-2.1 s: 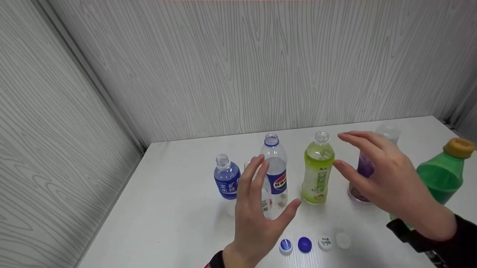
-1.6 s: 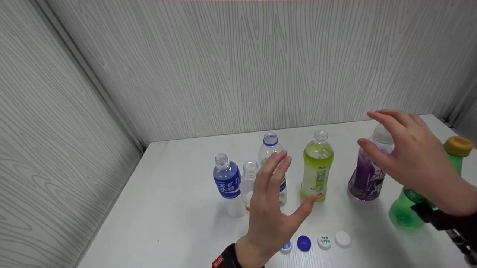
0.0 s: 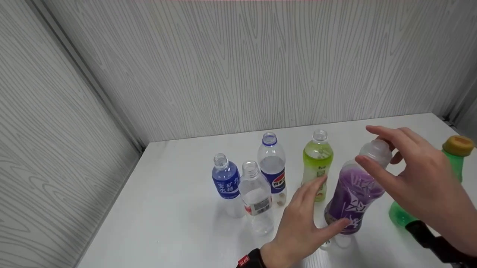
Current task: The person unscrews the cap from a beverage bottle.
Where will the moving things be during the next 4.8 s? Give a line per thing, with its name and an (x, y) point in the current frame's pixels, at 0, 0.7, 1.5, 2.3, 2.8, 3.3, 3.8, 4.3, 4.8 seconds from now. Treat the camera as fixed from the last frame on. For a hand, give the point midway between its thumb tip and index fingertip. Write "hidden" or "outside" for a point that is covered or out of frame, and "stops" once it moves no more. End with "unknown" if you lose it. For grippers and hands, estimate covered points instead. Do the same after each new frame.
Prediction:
purple-labelled bottle: hidden (335, 210) (334, 219) (335, 225) (338, 230) (332, 218) (332, 223) (332, 226) (332, 219)
wide translucent cap: hidden (357, 173) (373, 190) (375, 194) (377, 200) (371, 188) (370, 192) (369, 197) (372, 191)

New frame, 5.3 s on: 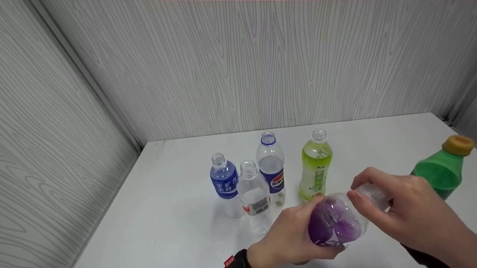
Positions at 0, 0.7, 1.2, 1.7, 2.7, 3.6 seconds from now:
purple-labelled bottle: (331, 223) (328, 217) (328, 217) (329, 223) (312, 203) (313, 204)
wide translucent cap: (371, 197) (368, 190) (372, 191) (375, 194) (361, 199) (357, 230)
left hand: (335, 221) (328, 213) (326, 211) (334, 221) (317, 194) (316, 194)
right hand: (347, 191) (358, 173) (348, 185) (352, 187) (344, 193) (349, 232)

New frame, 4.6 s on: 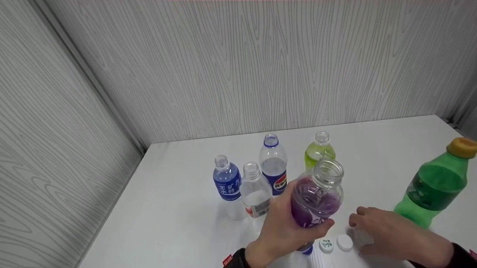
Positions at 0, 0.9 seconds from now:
right hand: (353, 238) (345, 179)

